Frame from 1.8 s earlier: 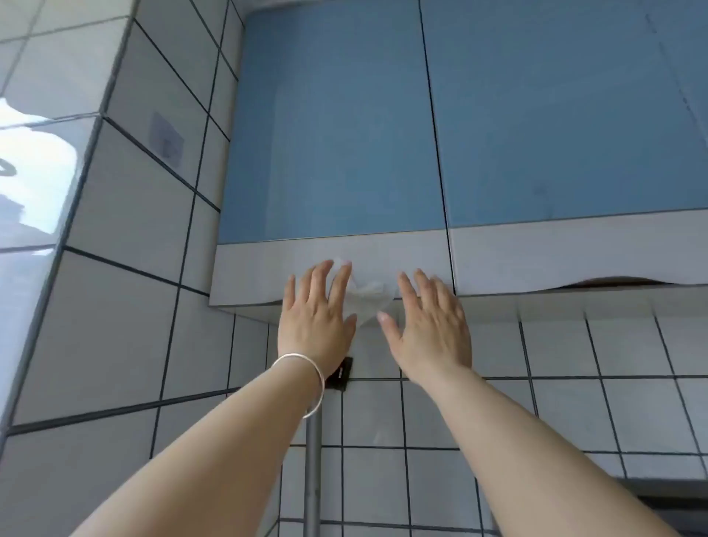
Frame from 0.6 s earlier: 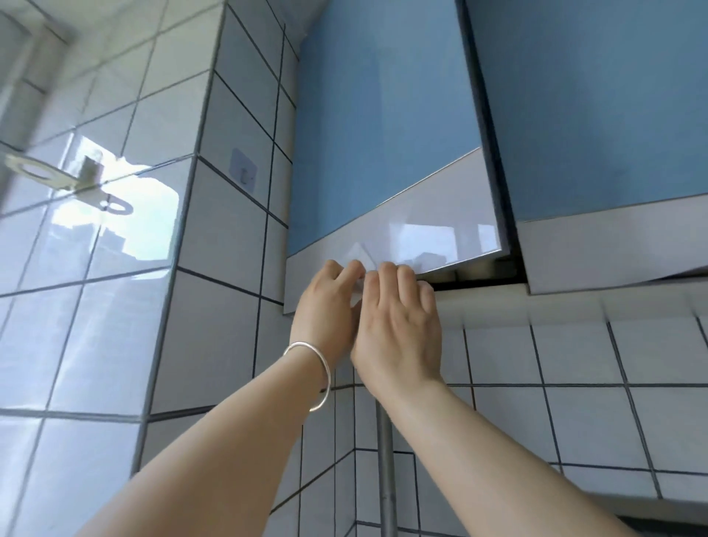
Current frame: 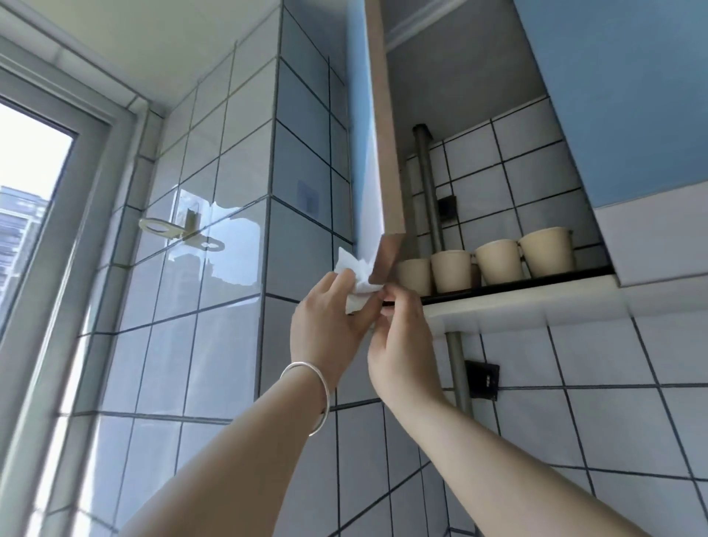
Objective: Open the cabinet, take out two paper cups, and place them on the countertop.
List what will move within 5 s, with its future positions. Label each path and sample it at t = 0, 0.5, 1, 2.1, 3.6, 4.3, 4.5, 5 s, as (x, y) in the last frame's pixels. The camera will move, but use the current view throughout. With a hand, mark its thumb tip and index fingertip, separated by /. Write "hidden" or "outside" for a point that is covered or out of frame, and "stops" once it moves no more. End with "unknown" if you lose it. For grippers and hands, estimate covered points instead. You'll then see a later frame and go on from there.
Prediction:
blue cabinet door: (376, 133) (309, 137) (270, 151) (263, 221) (263, 221) (263, 221) (263, 221) hidden
beige paper cup: (414, 277) (414, 277) (414, 277) (414, 277) (390, 247) (218, 500) outside hidden
beige paper cup: (451, 271) (451, 271) (451, 271) (451, 271) (434, 238) (329, 466) outside hidden
left hand: (382, 288)/(349, 302) (319, 288)/(301, 293) (265, 290)/(262, 298) (419, 310)/(419, 318) (412, 230)/(382, 228) (270, 472)/(254, 434) outside unknown
right hand: (379, 312)/(374, 282) (324, 325)/(318, 288) (278, 338)/(277, 285) (416, 326)/(405, 318) (411, 242)/(445, 226) (290, 476)/(322, 439) outside unknown

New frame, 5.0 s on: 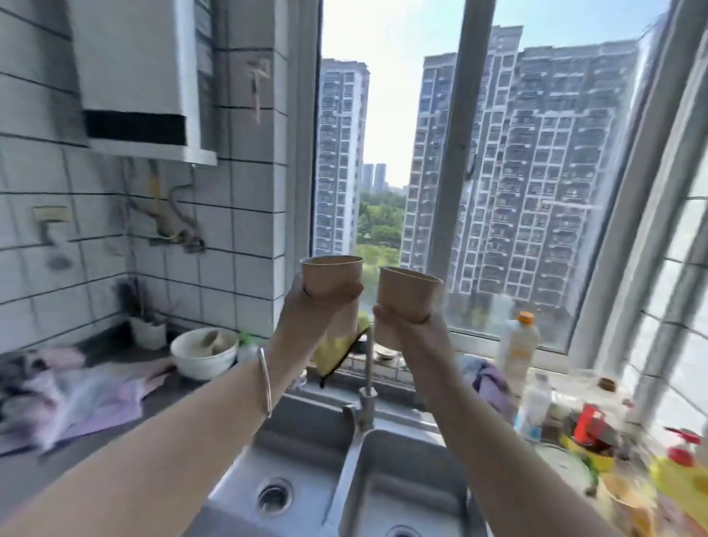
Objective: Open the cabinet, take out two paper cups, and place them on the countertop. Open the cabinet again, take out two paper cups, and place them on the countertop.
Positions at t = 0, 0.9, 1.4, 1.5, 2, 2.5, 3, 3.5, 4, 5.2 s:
beige paper cup: (332, 293) outside outside outside outside outside outside outside outside hidden
beige paper cup: (406, 304) outside outside outside outside outside outside outside outside hidden
left hand: (360, 289)/(345, 272) outside outside outside outside outside outside outside outside outside
right hand: (369, 312)/(382, 304) outside outside outside outside outside outside outside outside outside

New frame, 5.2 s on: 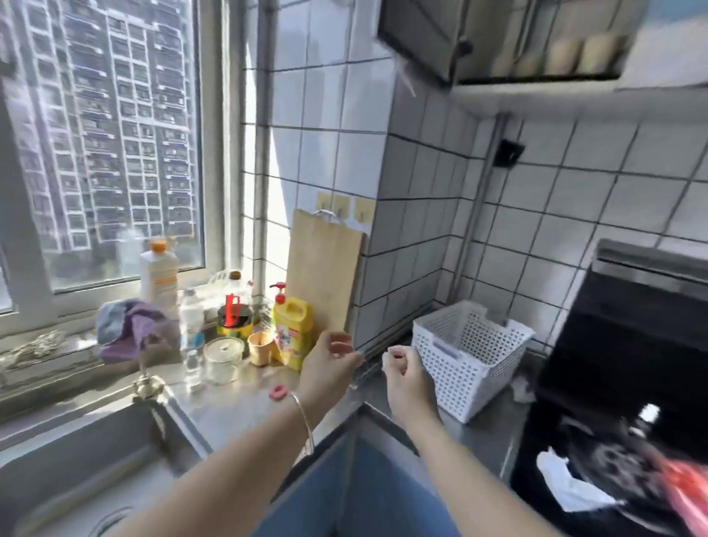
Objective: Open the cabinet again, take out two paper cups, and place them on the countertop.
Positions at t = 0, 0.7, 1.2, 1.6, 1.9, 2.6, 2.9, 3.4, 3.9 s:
beige paper cup: (562, 58) (562, 58) (562, 58) (562, 58) (560, 59) (543, 34) (503, 80) (385, 197) (114, 332)
beige paper cup: (598, 54) (598, 54) (598, 54) (598, 54) (595, 54) (590, 26) (540, 82) (414, 204) (195, 327)
left hand: (364, 350)/(353, 336) (499, 183)/(496, 173) (537, 105)/(534, 99) (549, 53)/(541, 37) (569, 52)/(543, 38) (563, 19)/(555, 14) (529, 66)/(508, 59) (401, 190)/(381, 179) (157, 312)/(99, 306)
right hand: (388, 350)/(385, 350) (523, 167)/(526, 168) (565, 102)/(569, 96) (574, 55)/(597, 32) (583, 49)/(619, 27) (565, 25)/(608, 5) (522, 66)/(544, 67) (403, 189)/(410, 186) (162, 336)/(187, 309)

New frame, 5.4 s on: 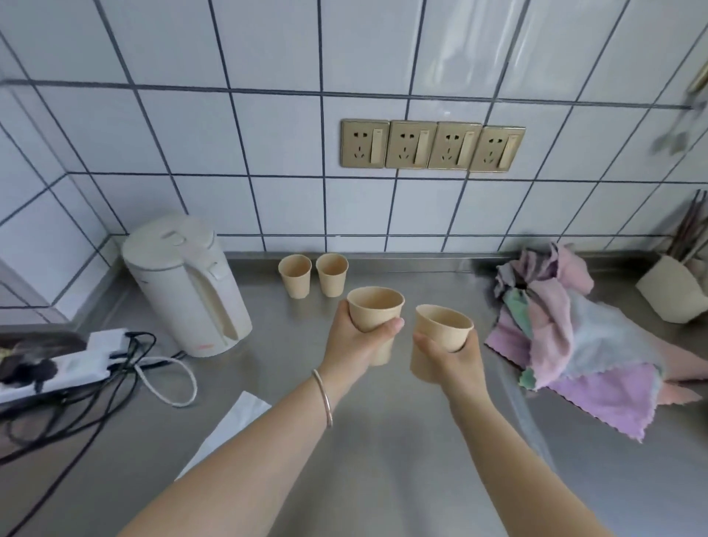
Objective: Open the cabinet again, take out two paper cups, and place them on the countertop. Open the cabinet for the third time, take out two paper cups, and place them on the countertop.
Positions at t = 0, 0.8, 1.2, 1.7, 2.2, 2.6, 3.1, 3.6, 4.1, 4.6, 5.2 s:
beige paper cup: (374, 322) (375, 276) (371, 269) (368, 273) (368, 273) (368, 273) hidden hidden hidden hidden hidden
beige paper cup: (439, 341) (412, 274) (408, 272) (404, 273) (404, 273) (404, 273) hidden hidden hidden hidden hidden
left hand: (402, 326)/(374, 305) (394, 283)/(367, 271) (388, 276)/(361, 264) (389, 294)/(358, 278) (412, 327)/(394, 310) (576, 490)/(563, 442) unknown
right hand: (411, 337)/(435, 326) (395, 286)/(412, 269) (395, 282)/(410, 265) (401, 295)/(423, 278) (430, 338)/(448, 328) (600, 527)/(639, 529) unknown

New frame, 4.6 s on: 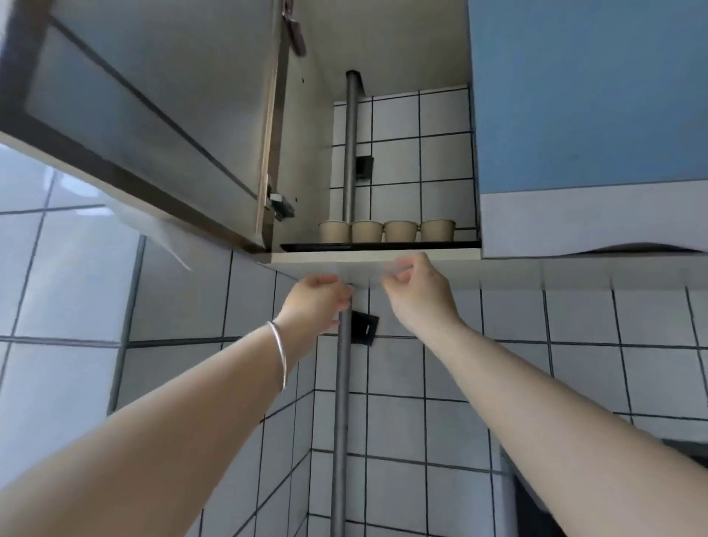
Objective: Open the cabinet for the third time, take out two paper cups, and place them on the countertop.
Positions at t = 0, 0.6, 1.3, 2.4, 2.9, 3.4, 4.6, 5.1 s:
beige paper cup: (334, 233) (334, 233) (330, 230) (328, 262) hidden hidden hidden hidden
beige paper cup: (367, 233) (367, 233) (360, 228) (377, 270) outside hidden hidden hidden
left hand: (349, 286)/(342, 277) (345, 206)/(341, 198) (342, 217)/(330, 219) (352, 234)/(309, 234) outside unknown
right hand: (386, 269)/(395, 257) (367, 211)/(373, 200) (364, 215)/(370, 218) (359, 238)/(392, 228) outside/(76, 414) unknown

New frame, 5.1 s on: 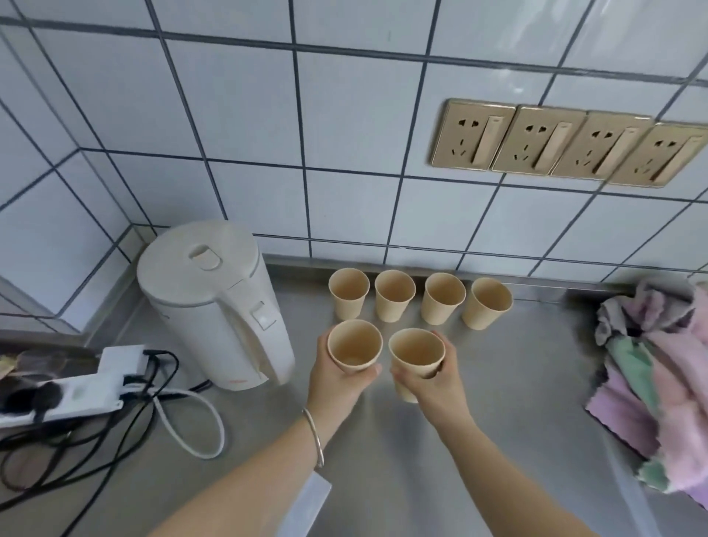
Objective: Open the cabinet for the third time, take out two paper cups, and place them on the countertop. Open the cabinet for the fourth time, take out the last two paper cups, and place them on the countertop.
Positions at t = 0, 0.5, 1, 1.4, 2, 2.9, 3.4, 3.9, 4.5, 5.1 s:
beige paper cup: (355, 352) (348, 337) (346, 338) (346, 340) (346, 340) hidden hidden hidden hidden hidden
beige paper cup: (416, 361) (398, 337) (395, 338) (393, 343) (393, 343) hidden hidden hidden hidden hidden
left hand: (385, 370)/(353, 333) (371, 351)/(339, 322) (370, 364)/(332, 328) (367, 396)/(338, 371) outside unknown
right hand: (390, 370)/(425, 332) (375, 351)/(405, 323) (376, 358)/(403, 328) (411, 396)/(436, 371) outside unknown

